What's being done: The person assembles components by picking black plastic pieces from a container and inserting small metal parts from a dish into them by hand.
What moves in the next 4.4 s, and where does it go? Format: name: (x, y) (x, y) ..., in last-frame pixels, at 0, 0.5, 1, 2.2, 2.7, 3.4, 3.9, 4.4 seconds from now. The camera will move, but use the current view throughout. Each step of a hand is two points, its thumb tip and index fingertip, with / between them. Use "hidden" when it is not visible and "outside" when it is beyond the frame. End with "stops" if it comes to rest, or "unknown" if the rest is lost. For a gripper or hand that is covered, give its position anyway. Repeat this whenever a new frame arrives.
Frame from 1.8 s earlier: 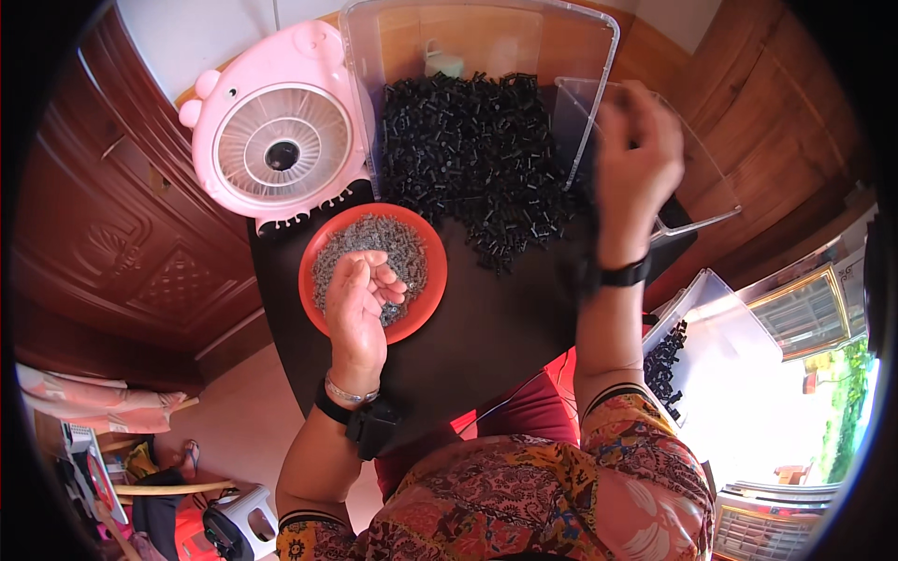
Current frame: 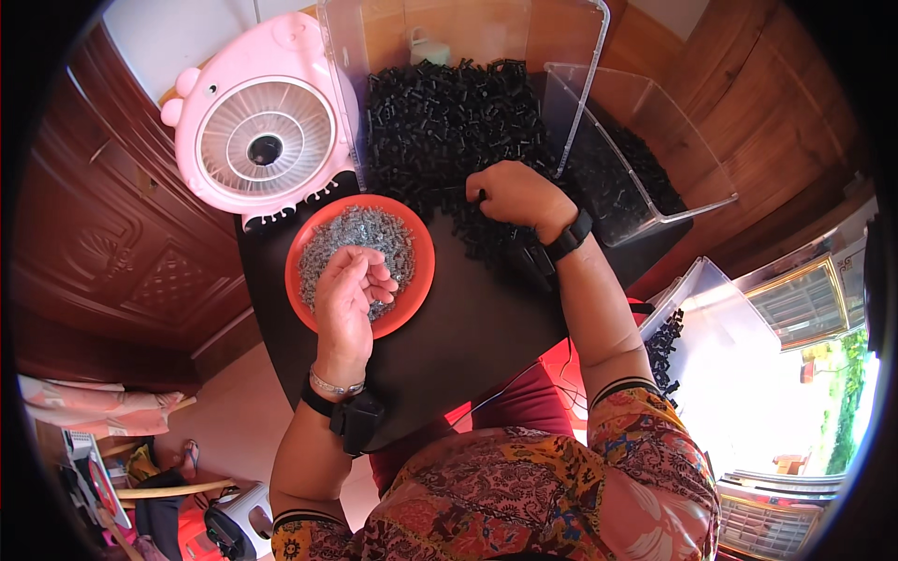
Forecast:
small black plastic piece: hidden hidden hidden hidden hidden (494, 206) (600, 257) hidden
right hand: (487, 201)/(474, 195) (484, 195)/(475, 190) (527, 205)/(521, 198) (502, 226)/(492, 217) (491, 219)/(487, 211) (502, 203)/(493, 206) (604, 258)/(604, 250) (560, 239)/(559, 228)

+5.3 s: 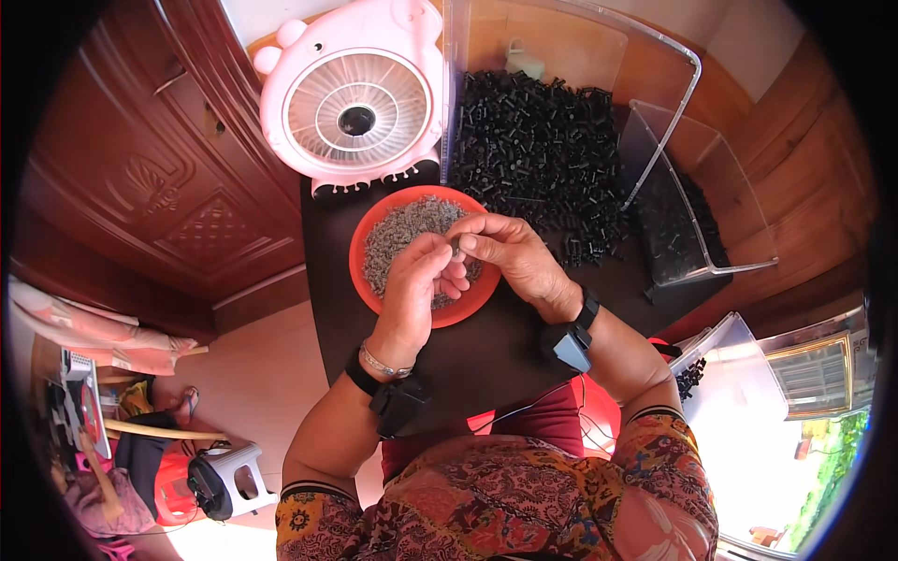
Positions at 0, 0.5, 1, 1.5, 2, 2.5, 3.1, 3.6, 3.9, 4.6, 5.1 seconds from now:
small black plastic piece: (455, 243) (454, 242) (448, 241) (443, 241) (446, 241) (438, 238) (420, 226) (416, 226) (415, 225) (466, 261) (463, 258)
left hand: (442, 243)/(455, 258) (437, 242)/(451, 255) (448, 246)/(449, 249) (437, 243)/(440, 249) (433, 239)/(447, 248) (429, 237)/(444, 243) (411, 225)/(422, 230) (406, 226)/(419, 230) (402, 224)/(416, 228) (462, 266)/(458, 261) (458, 260)/(462, 268)
right hand: (465, 242)/(452, 240) (466, 239)/(455, 240) (463, 242)/(460, 241) (456, 254)/(461, 247) (450, 263)/(456, 235) (455, 266)/(451, 241) (462, 291)/(455, 274) (468, 287)/(459, 276) (469, 281)/(457, 273) (465, 238)/(458, 230) (464, 248)/(458, 236)

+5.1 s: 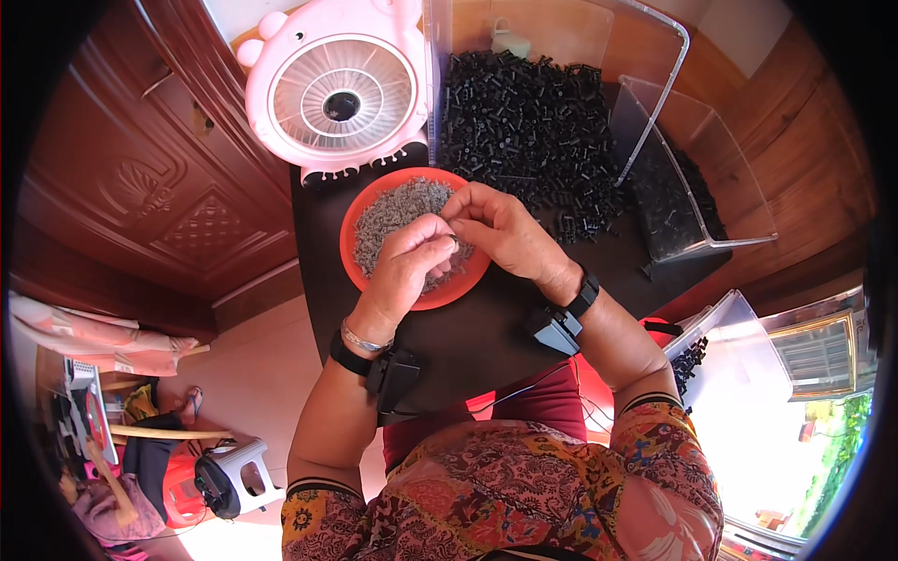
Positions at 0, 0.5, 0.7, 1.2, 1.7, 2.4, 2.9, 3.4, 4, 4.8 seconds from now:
small black plastic piece: (453, 238) (427, 225) (423, 225) (433, 225) (451, 229) (418, 222) (409, 215) (432, 207) (403, 216) (418, 219)
left hand: (448, 241)/(452, 248) (416, 221)/(430, 234) (412, 220)/(426, 233) (421, 223)/(436, 231) (441, 232)/(450, 241) (408, 217)/(421, 224) (394, 211)/(406, 221) (419, 203)/(436, 216) (391, 206)/(405, 217) (407, 212)/(421, 223)
right hand: (454, 228)/(447, 217) (455, 232)/(451, 220) (452, 229)/(444, 222) (460, 220)/(460, 223) (465, 227)/(460, 222) (566, 236)/(550, 222) unknown

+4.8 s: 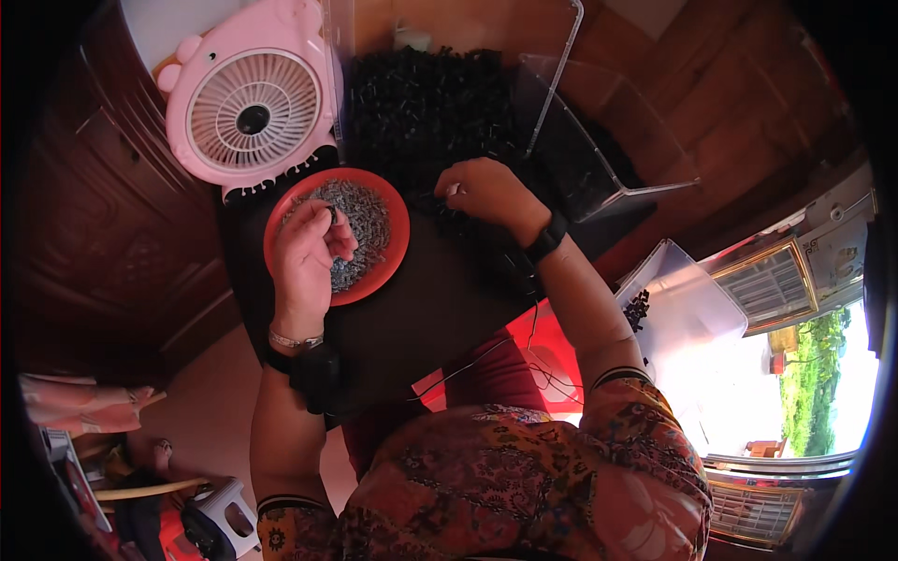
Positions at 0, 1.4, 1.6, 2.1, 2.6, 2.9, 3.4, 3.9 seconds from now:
small black plastic piece: (331, 215) (354, 220) (353, 220) (367, 224) (361, 225) (358, 227) (354, 218) (349, 224)
small black plastic piece: hidden (364, 185) (356, 205) (362, 211) (357, 216) (352, 217) (351, 212) hidden
left hand: (319, 210)/(334, 218) (340, 218)/(355, 226) (343, 217)/(360, 226) (355, 222)/(372, 230) (350, 220)/(367, 225) (350, 218)/(368, 223) (337, 217)/(355, 203) (332, 215)/(353, 215)
right hand: (452, 199)/(444, 189) (373, 184)/(366, 184) (365, 192)/(359, 194) (369, 204)/(358, 204) (361, 209)/(359, 212) (358, 212)/(355, 214) (358, 244)/(339, 202) (358, 236)/(345, 214)

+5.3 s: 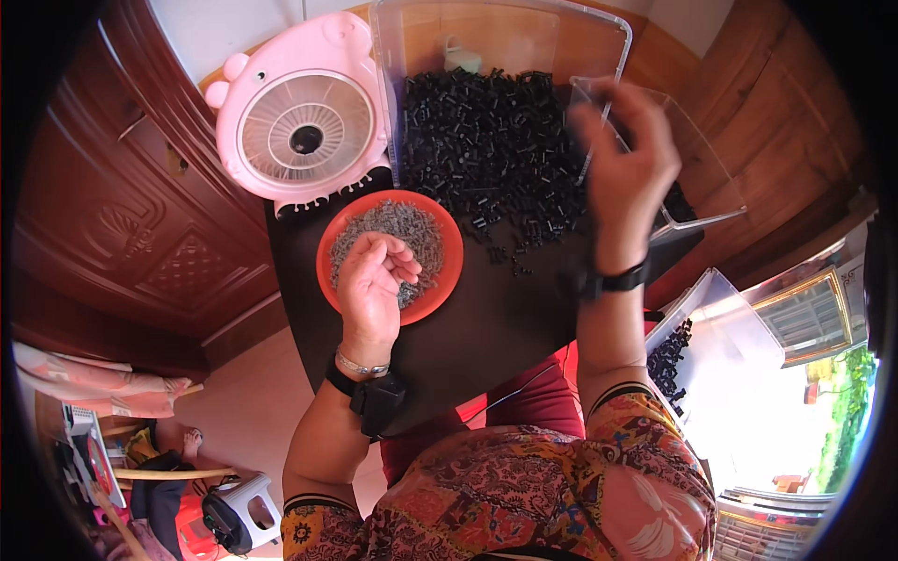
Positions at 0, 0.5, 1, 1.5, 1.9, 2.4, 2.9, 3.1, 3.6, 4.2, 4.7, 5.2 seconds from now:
small black plastic piece: hidden hidden hidden hidden hidden (448, 209) (406, 234) (403, 240) (406, 237) (402, 237) (404, 239) (361, 229)
left hand: (374, 242)/(391, 248) (375, 237)/(393, 244) (376, 236)/(394, 244) (377, 233)/(394, 242) (378, 233)/(395, 242) (388, 235)/(406, 242) (387, 235)/(402, 249) (388, 235)/(403, 252) (399, 237)/(410, 249) (392, 237)/(406, 237) (392, 239)/(407, 240) (351, 230)/(363, 235)
right hand: (577, 117)/(600, 95) (529, 241)/(526, 230) (530, 252)/(528, 238) (524, 214)/(522, 207) (506, 208)/(509, 201) (456, 209)/(449, 209) (413, 236)/(404, 235) (415, 245)/(404, 237) (418, 243)/(401, 231) (410, 246)/(405, 226) (412, 257)/(403, 230) (426, 271)/(420, 259)

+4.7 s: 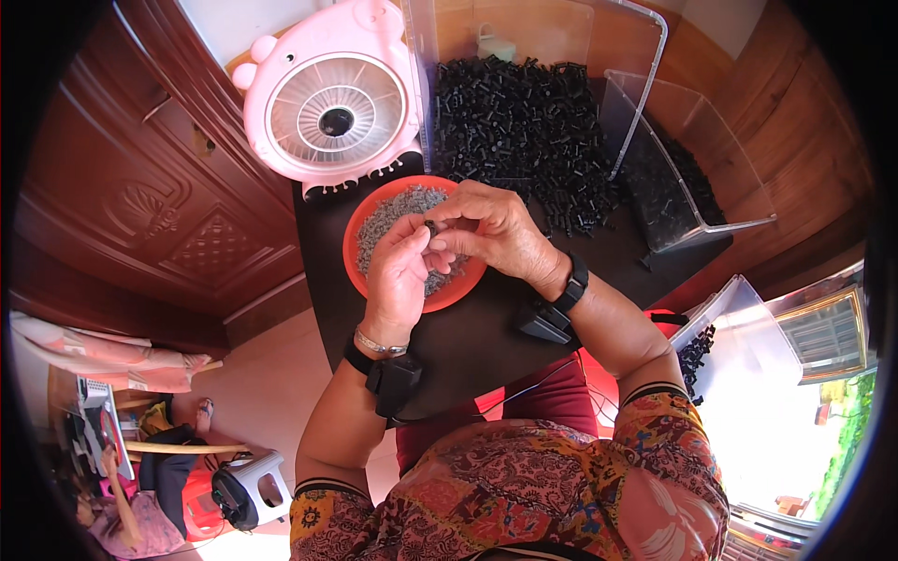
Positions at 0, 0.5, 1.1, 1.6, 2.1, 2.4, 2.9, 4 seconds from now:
small black plastic piece: (431, 227) (388, 216) (400, 219) (397, 220) (411, 224) (440, 236) (443, 239) (431, 229)
left hand: (419, 227)/(434, 228) (378, 216)/(390, 221) (388, 218)/(400, 223) (387, 218)/(400, 225) (400, 222)/(415, 228) (430, 234)/(443, 242) (436, 236)/(449, 242) (419, 232)/(434, 237)
right hand: (439, 246)/(430, 218) (452, 260)/(446, 248) (453, 246)/(454, 241) (442, 254)/(443, 246) (442, 212)/(446, 224) (443, 210)/(454, 228) (439, 221)/(449, 232) (440, 238)/(441, 219)

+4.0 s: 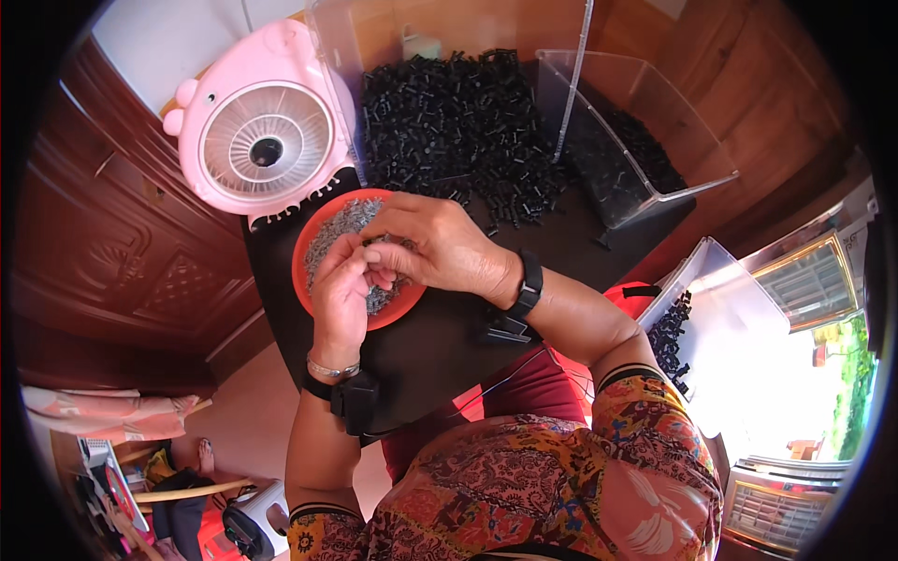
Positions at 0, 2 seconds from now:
right hand: (376, 253)/(374, 233) (490, 221)/(482, 210)

